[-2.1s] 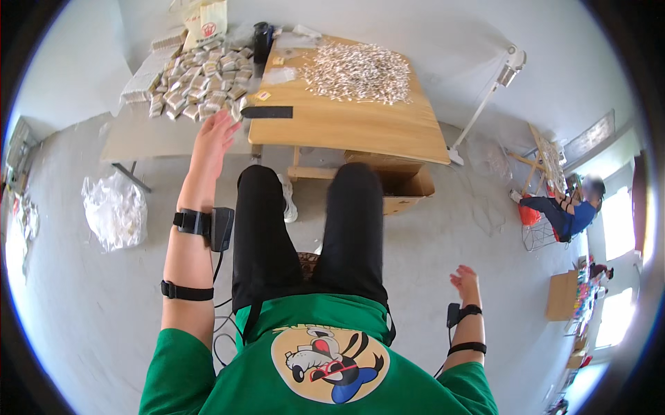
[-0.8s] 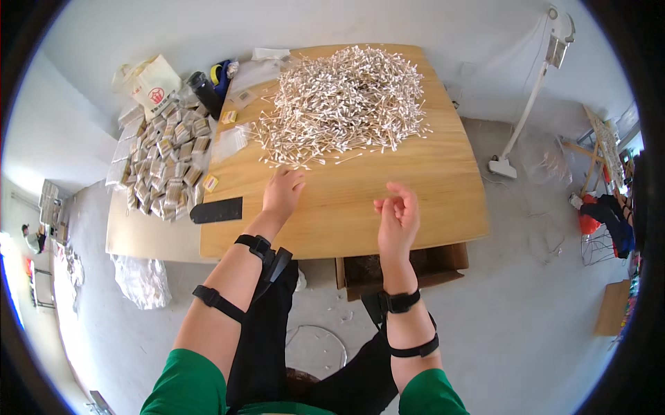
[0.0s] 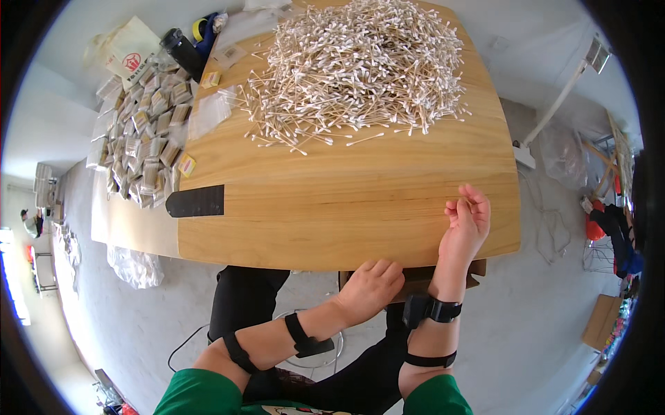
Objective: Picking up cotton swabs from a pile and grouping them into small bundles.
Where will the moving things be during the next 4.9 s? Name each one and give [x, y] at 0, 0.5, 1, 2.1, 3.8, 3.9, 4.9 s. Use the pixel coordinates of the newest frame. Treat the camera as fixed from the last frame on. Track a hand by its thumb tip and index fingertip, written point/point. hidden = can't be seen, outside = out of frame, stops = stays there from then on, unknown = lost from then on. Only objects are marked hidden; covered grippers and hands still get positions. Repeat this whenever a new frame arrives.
left hand: [393, 288]/[396, 281] [275, 153]/[276, 144] [363, 247]/[362, 241] [263, 146]/[259, 137] [267, 176]/[259, 176] [267, 175]/[259, 175] [339, 192]/[349, 176]
right hand: [463, 199]/[469, 187] [447, 195]/[449, 185] [451, 194]/[452, 186] [453, 193]/[454, 185] [458, 190]/[456, 186] stops

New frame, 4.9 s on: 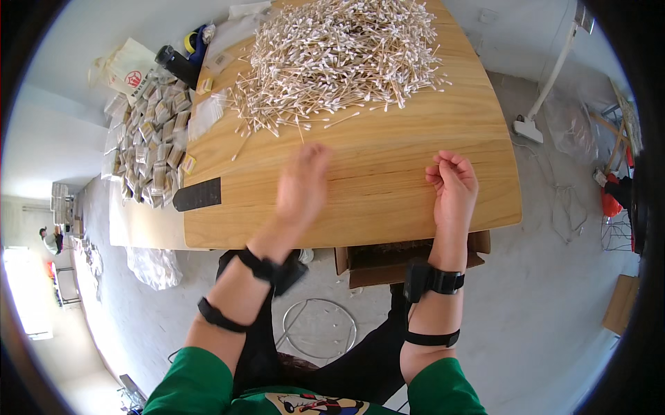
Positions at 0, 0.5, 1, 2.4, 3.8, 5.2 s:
left hand: [322, 172]/[329, 156] [278, 166]/[280, 154] [342, 189]/[340, 184] [253, 138]/[250, 136] [277, 146]/[272, 144] [331, 184]/[335, 175]

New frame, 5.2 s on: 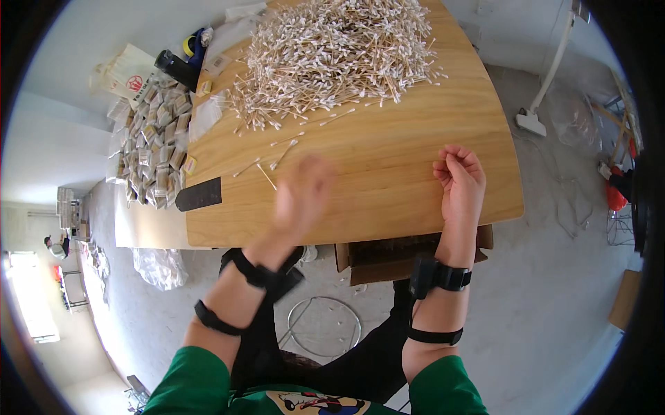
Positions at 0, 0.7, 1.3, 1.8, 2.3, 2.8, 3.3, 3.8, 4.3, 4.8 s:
small bundle of cotton swabs: hidden hidden [394, 157] [391, 161] [378, 165] [394, 162] [392, 163] [354, 172] [365, 167] [361, 170]
left hand: [325, 180]/[329, 172] [313, 144]/[313, 144] [310, 113]/[306, 110] [291, 120]/[289, 123] [279, 111]/[281, 106] [279, 130]/[281, 128] [271, 119]/[263, 124] [294, 136]/[289, 136] [288, 136]/[280, 135] [281, 129]/[273, 130]
right hand: [449, 152]/[446, 146] [406, 144]/[398, 140] [415, 137]/[397, 135] [407, 139]/[389, 138] [403, 140]/[381, 140] [416, 138]/[396, 138] [412, 138]/[395, 139] [382, 140]/[354, 144] [393, 139]/[368, 141] [388, 142]/[363, 146]

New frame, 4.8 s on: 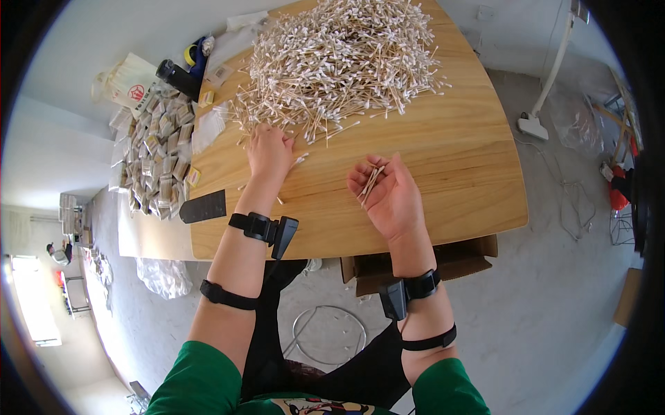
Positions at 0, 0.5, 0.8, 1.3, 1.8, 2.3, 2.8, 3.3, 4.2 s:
small bundle of cotton swabs: [371, 184] [364, 186] [370, 182] [357, 188] [380, 179] [388, 179] [390, 177] [388, 184] [405, 185]
left hand: [290, 140]/[282, 142] [308, 130]/[299, 131] [302, 133]/[295, 135] [321, 170]/[321, 165] [311, 155]/[310, 145] [308, 135]/[317, 130] [317, 122]/[319, 118] [347, 148]/[346, 146] [350, 192]/[352, 187]
right hand: [397, 155]/[372, 160] [389, 157]/[362, 161] [396, 156]/[371, 159] [383, 160]/[360, 165] [406, 152]/[384, 155] [416, 152]/[393, 154] [416, 152]/[395, 154] [400, 155]/[387, 156] [410, 159]/[409, 164]

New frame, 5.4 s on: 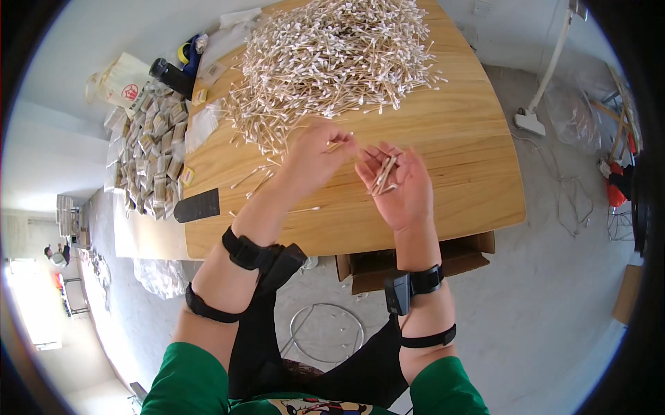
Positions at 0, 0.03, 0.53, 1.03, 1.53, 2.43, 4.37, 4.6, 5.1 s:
small bundle of cotton swabs: [383, 174] [379, 174] [382, 173] [385, 172] [393, 171] [386, 172] [398, 173] [386, 174] [401, 175]
left hand: [346, 144]/[339, 141] [352, 145]/[344, 144] [346, 145]/[339, 143] [343, 128]/[337, 127] [336, 117]/[330, 116] [338, 96]/[329, 97] [331, 131]/[326, 131] [334, 146]/[330, 142] [352, 112]/[343, 110]
right hand: [409, 147]/[388, 147] [406, 146]/[383, 147] [407, 147]/[383, 146] [410, 146]/[387, 147] [416, 147]/[393, 147] [408, 148]/[387, 151] [420, 150]/[398, 150] [410, 149]/[384, 147] [421, 152]/[401, 150]

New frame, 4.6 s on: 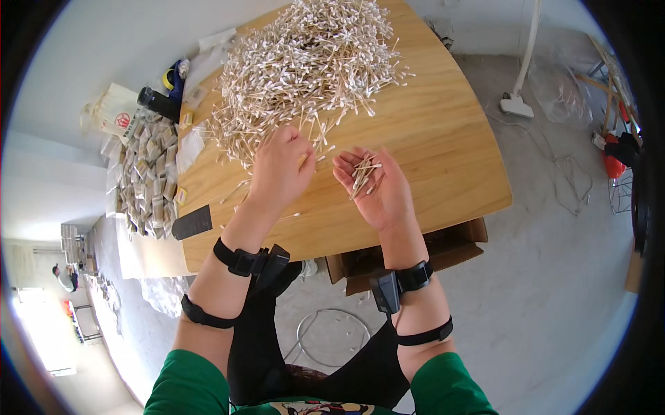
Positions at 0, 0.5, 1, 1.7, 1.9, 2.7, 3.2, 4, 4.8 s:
small bundle of cotton swabs: [363, 175] [378, 175] [368, 177] [376, 171] [376, 171] [385, 171] [385, 167] [406, 168] [401, 168]
left hand: [310, 154]/[306, 152] [328, 120]/[319, 119] [340, 140]/[331, 140] [337, 128]/[328, 126] [333, 136]/[323, 134] [313, 151]/[307, 147] [349, 125]/[340, 121] [348, 145]/[338, 143] [348, 121]/[345, 120]
right hand: [384, 148]/[358, 149] [395, 150]/[375, 151] [389, 149]/[363, 149] [397, 146]/[372, 147] [398, 147]/[373, 148] [407, 145]/[384, 146] [409, 144]/[386, 145] [427, 145]/[407, 144] [425, 145]/[406, 144]

